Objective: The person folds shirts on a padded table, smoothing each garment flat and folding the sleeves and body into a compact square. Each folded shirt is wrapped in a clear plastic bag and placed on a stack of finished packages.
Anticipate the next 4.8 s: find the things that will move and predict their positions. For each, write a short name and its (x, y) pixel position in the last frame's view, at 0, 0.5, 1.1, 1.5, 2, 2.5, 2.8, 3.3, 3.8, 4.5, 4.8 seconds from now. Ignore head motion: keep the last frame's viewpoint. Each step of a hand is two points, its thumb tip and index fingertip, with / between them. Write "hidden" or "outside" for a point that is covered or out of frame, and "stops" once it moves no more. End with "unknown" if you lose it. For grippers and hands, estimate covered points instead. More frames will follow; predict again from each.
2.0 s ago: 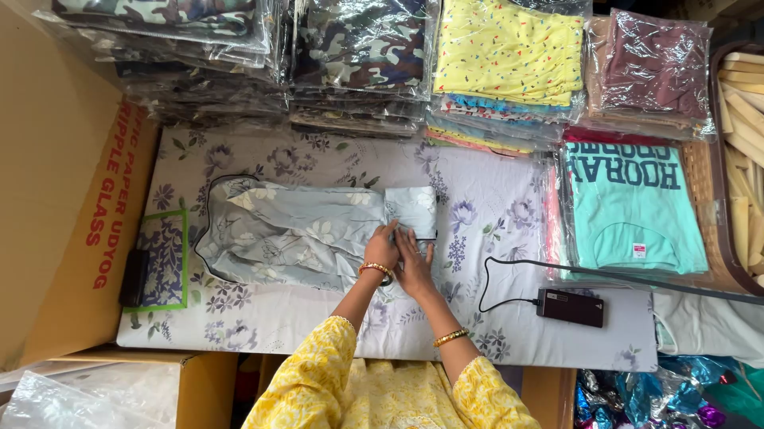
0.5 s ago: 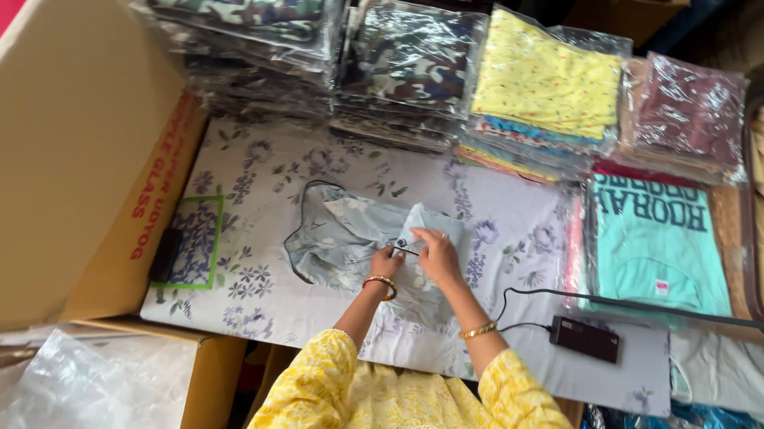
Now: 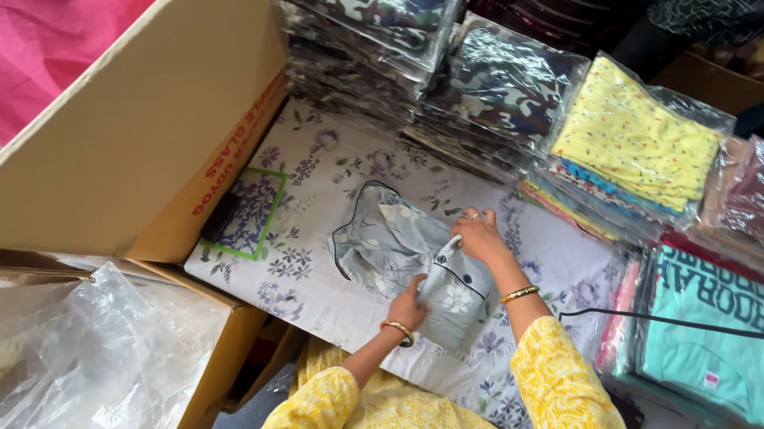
light blue floral shirt: (412, 262) (372, 253) (386, 231) (514, 232) (454, 266) (446, 265) (446, 265) (449, 274) (451, 271) stops
left hand: (427, 306)/(421, 276) (327, 250)/(319, 241) (347, 239)/(347, 230) (475, 203)/(492, 187) (383, 301)/(409, 298) (409, 256)/(408, 236) (403, 239)/(405, 232) (430, 252)/(441, 246) (477, 310)/(487, 310) (468, 309)/(481, 300) (402, 254)/(404, 250)
right hand: (461, 243)/(456, 241) (367, 190)/(365, 179) (433, 213)/(430, 193) (568, 254)/(579, 243) (475, 347)/(468, 331) (480, 296)/(489, 291) (497, 302)/(502, 297) (492, 305)/(496, 296) (487, 307)/(488, 306) (497, 299)/(500, 295) (490, 308)/(494, 305)

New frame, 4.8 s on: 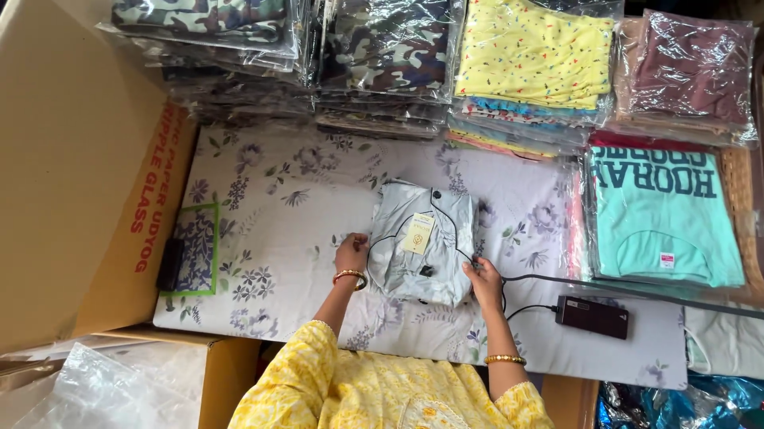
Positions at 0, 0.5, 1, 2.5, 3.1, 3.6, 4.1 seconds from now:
left hand: (363, 243)/(365, 238) (376, 228)/(374, 224) (373, 215)/(374, 215) (392, 242)/(383, 219) (390, 258)/(383, 229) (380, 264)/(371, 266) (385, 273)/(371, 260)
right hand: (464, 264)/(470, 259) (465, 265)/(469, 272) (480, 230)/(472, 230) (468, 255)/(471, 253) (467, 266)/(480, 257) (472, 275)/(476, 275) (476, 275)/(486, 269)

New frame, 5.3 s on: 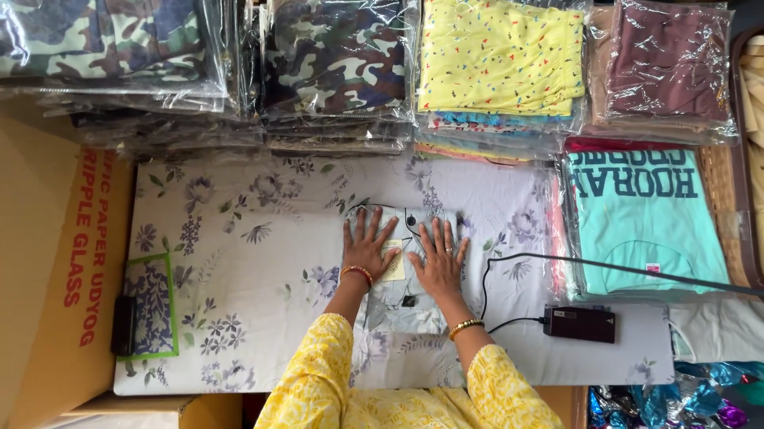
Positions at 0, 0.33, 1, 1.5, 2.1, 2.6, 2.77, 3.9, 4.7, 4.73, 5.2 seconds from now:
light blue floral shirt: (403, 269) (396, 270) (386, 259) (386, 259) (386, 259) (386, 259) (386, 259) (386, 259) (403, 262) stops
clear plastic bag: hidden hidden outside outside outside outside outside (312, 288) (321, 241) (321, 242) (300, 234)
left hand: (399, 249)/(395, 217) (384, 287)/(377, 248) (155, 404)/(149, 403) (171, 400)/(135, 408) (192, 409)/(159, 381) outside outside (358, 337)/(358, 338) (345, 273)/(341, 227) (339, 272)/(338, 228) (372, 290)/(380, 279)
right hand: (409, 253)/(422, 224) (412, 271)/(424, 239) (408, 286)/(417, 260) (370, 292)/(370, 268) (379, 296)/(373, 274) (377, 294)/(373, 275) (381, 294)/(375, 275) (382, 266)/(397, 231) (438, 263)/(448, 253) (439, 263)/(452, 251) (439, 267)/(444, 259)

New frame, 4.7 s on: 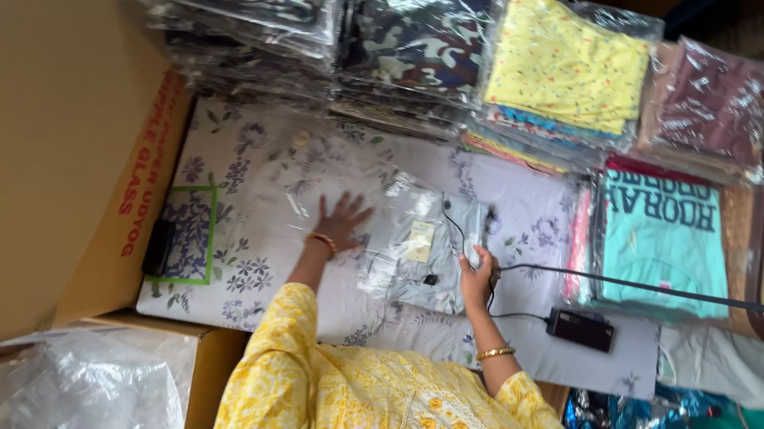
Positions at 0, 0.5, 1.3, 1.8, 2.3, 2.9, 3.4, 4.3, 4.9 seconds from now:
light blue floral shirt: (427, 248) (428, 248) (467, 262) (468, 258) (479, 253) (458, 254) (442, 269) (450, 289) (450, 293)
clear plastic bag: (352, 214) (336, 202) (339, 209) (334, 211) (334, 211) (331, 215) (325, 218) stops
left hand: (363, 247)/(371, 205) (392, 270)/(402, 261) (401, 274)/(409, 262) (441, 283)/(417, 258) (462, 290)/(471, 261) (392, 273)/(376, 247) (367, 266)/(365, 259) (369, 222)/(389, 201) (383, 296)/(388, 252)
right hand: (459, 258)/(474, 249) (460, 260)/(464, 255) (497, 282)/(510, 263) (478, 278)/(490, 259) (474, 278)/(492, 253) (465, 279)/(476, 254) (450, 293)/(459, 266) (451, 312)/(469, 289) (454, 315)/(468, 292)

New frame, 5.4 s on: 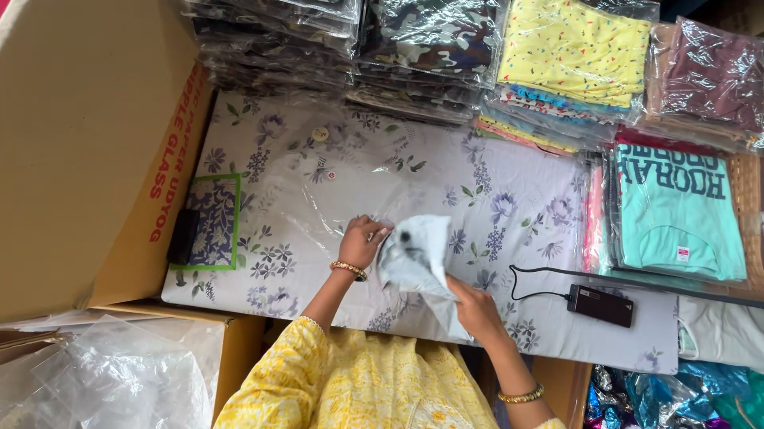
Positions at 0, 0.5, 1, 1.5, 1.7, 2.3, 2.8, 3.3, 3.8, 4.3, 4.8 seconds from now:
light blue floral shirt: (423, 265) (393, 247) (415, 232) (406, 216) (408, 214) (398, 223) (404, 226) (394, 228) (388, 227) (387, 224) (381, 211)
clear plastic bag: (340, 205) (349, 193) (394, 207) (397, 194) (394, 209) (391, 223) (396, 219) (386, 220) (383, 220) (382, 223) (377, 227)
left hand: (385, 232)/(388, 227) (410, 269)/(428, 250) (425, 303)/(453, 284) (424, 299)/(449, 278) (441, 325)/(471, 308) (418, 308)/(426, 273) (414, 306)/(416, 273) (388, 309)/(390, 275) (364, 297)/(341, 269) (364, 297)/(350, 276) (367, 304)/(342, 271)
right hand: (458, 296)/(442, 271) (437, 291)/(417, 273) (433, 275)/(442, 246) (426, 255)/(429, 228) (424, 257)/(423, 218) (384, 291)/(382, 260) (406, 274)/(402, 249) (404, 229)/(422, 203) (371, 274)/(368, 244) (367, 266)/(360, 239) (360, 251)/(357, 223)

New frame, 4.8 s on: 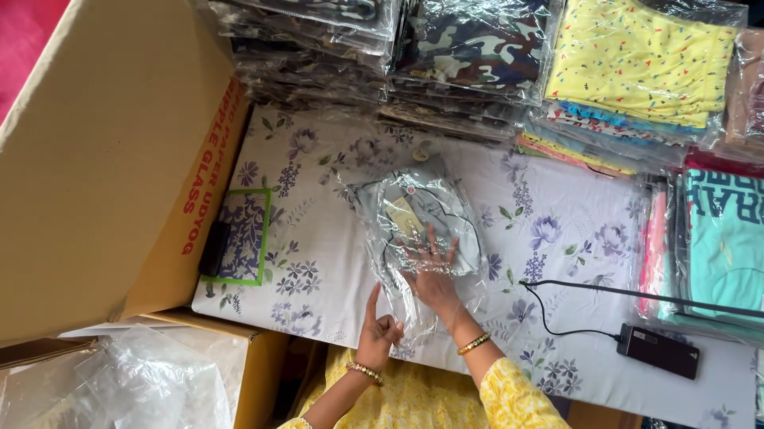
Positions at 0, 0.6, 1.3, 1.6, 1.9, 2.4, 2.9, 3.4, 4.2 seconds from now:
light blue floral shirt: (421, 229) (414, 214) (407, 209) (414, 208) (411, 212) (413, 217) (407, 207) (404, 198) (394, 188)
clear plastic bag: (415, 244) (411, 231) (405, 228) (412, 227) (411, 230) (410, 233) (408, 226) (402, 217) (392, 204)
left hand: (401, 325)/(377, 288) (401, 324)/(383, 291) (382, 320)/(365, 290) (383, 319)/(367, 292) (383, 312)/(371, 290) (380, 314)/(366, 291) (375, 322)/(359, 286) (384, 308)/(365, 271) (371, 298)/(359, 269)
right hand: (397, 269)/(396, 239) (384, 245)/(382, 219) (357, 236)/(353, 203) (363, 221)/(353, 195) (400, 250)/(396, 229) (387, 274)/(394, 242) (383, 259)/(397, 226) (348, 199)/(342, 176) (343, 175)/(329, 155)

